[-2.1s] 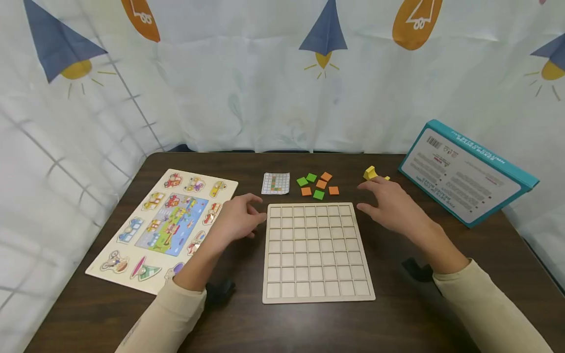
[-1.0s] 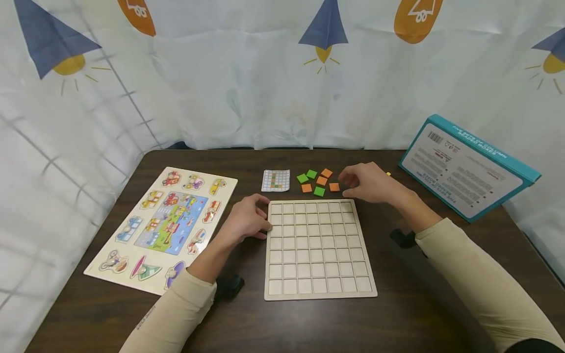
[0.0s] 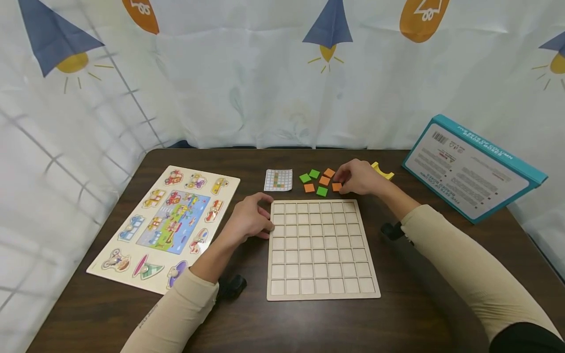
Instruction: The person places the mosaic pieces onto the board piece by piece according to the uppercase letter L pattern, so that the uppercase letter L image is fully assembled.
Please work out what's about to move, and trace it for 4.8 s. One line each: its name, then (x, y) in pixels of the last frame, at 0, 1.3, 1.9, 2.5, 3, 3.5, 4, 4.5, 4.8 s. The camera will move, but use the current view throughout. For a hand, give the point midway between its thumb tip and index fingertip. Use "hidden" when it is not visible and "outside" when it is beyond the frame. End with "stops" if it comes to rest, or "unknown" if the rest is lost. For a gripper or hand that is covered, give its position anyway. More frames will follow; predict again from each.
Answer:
orange square tile: (337, 187) (337, 184) (335, 184) (332, 188) (325, 195) (319, 202) (310, 211) (304, 216) (303, 217)
right hand: (331, 187) (332, 185) (330, 185) (327, 189) (320, 196) (312, 205) (303, 215) (297, 219) (296, 220)

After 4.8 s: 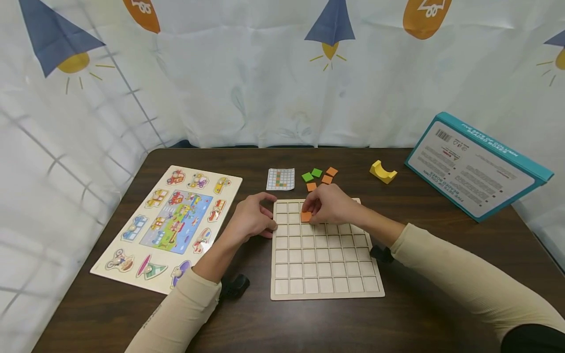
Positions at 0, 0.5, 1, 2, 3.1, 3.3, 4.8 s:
right hand: (299, 219) (299, 220) (298, 220) (309, 204) (319, 191) stops

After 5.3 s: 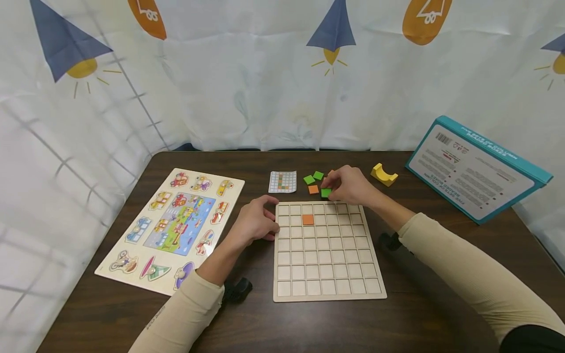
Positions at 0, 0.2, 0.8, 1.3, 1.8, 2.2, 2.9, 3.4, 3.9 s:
green square tile: (326, 193) (325, 194) (322, 201) (318, 210) (314, 221) (311, 227) stops
right hand: (319, 195) (319, 196) (316, 204) (312, 213) (308, 224) (305, 230) stops

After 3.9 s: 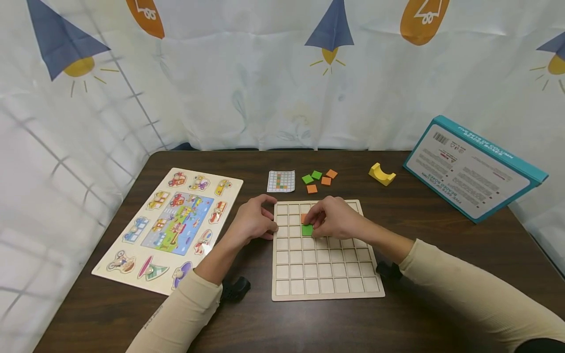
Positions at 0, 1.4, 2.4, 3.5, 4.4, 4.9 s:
orange square tile: (312, 188) (312, 188) (312, 189) (312, 189) (312, 195) (312, 204)
right hand: (301, 233) (310, 192) (305, 190) (306, 190) (305, 197) (304, 206)

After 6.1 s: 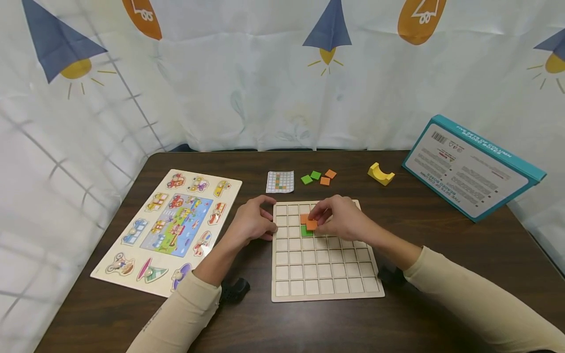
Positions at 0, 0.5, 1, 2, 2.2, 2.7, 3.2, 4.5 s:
orange square tile: (312, 225) (309, 234) (308, 242) stops
right hand: (304, 229) (303, 238) (302, 246) (302, 248) (302, 248) (301, 245) (304, 228) (311, 176)

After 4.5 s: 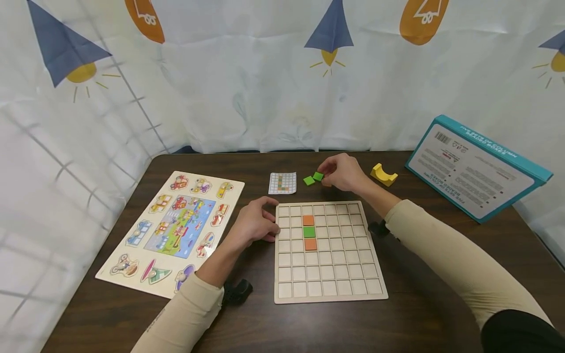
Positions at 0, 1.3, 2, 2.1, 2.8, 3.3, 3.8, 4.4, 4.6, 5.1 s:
green square tile: (318, 176) (316, 177) (317, 178) (317, 179) (318, 190) (320, 198) (320, 207) (316, 224) (315, 230) (313, 244)
right hand: (314, 177) (309, 176) (310, 178) (310, 179) (310, 191) (311, 200) (312, 209) (307, 226) (306, 234) (307, 249)

